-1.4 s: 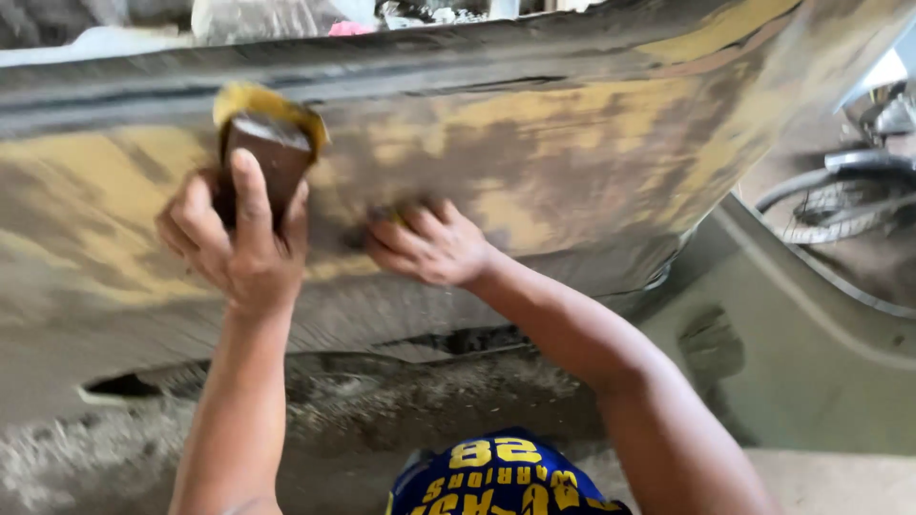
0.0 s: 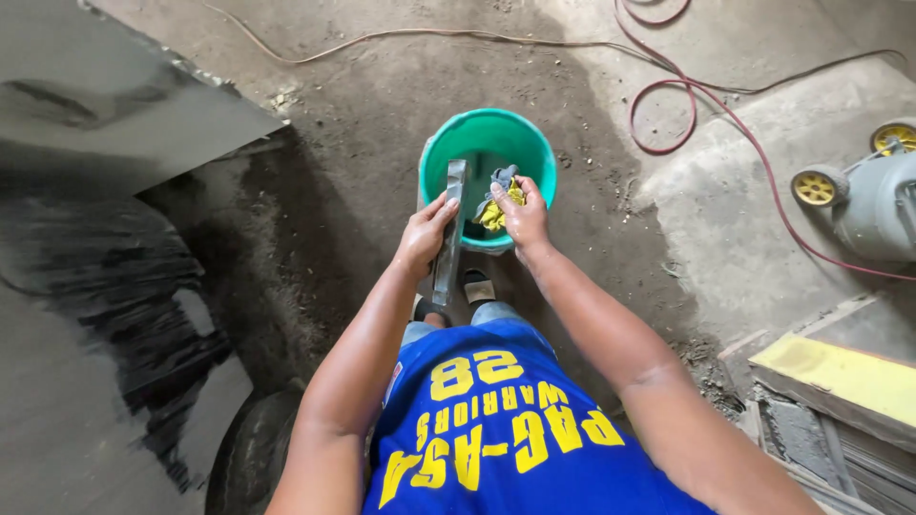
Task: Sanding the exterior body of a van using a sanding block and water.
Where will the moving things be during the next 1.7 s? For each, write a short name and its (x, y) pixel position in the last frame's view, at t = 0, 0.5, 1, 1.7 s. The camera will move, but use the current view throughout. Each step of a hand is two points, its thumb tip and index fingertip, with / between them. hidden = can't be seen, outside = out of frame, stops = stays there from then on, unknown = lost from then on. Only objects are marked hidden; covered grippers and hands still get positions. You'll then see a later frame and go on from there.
long dark sanding block: (449, 232) (467, 208) (465, 225) (464, 255)
crumpled gray and yellow rag: (498, 200) (504, 192) (489, 193) (489, 243)
left hand: (453, 203)/(454, 192) (471, 185)/(476, 180) (470, 201)/(460, 205) (465, 224)/(453, 215)
right hand: (491, 188)/(498, 181) (506, 198)/(513, 179) (482, 205)/(490, 196) (473, 230)/(481, 223)

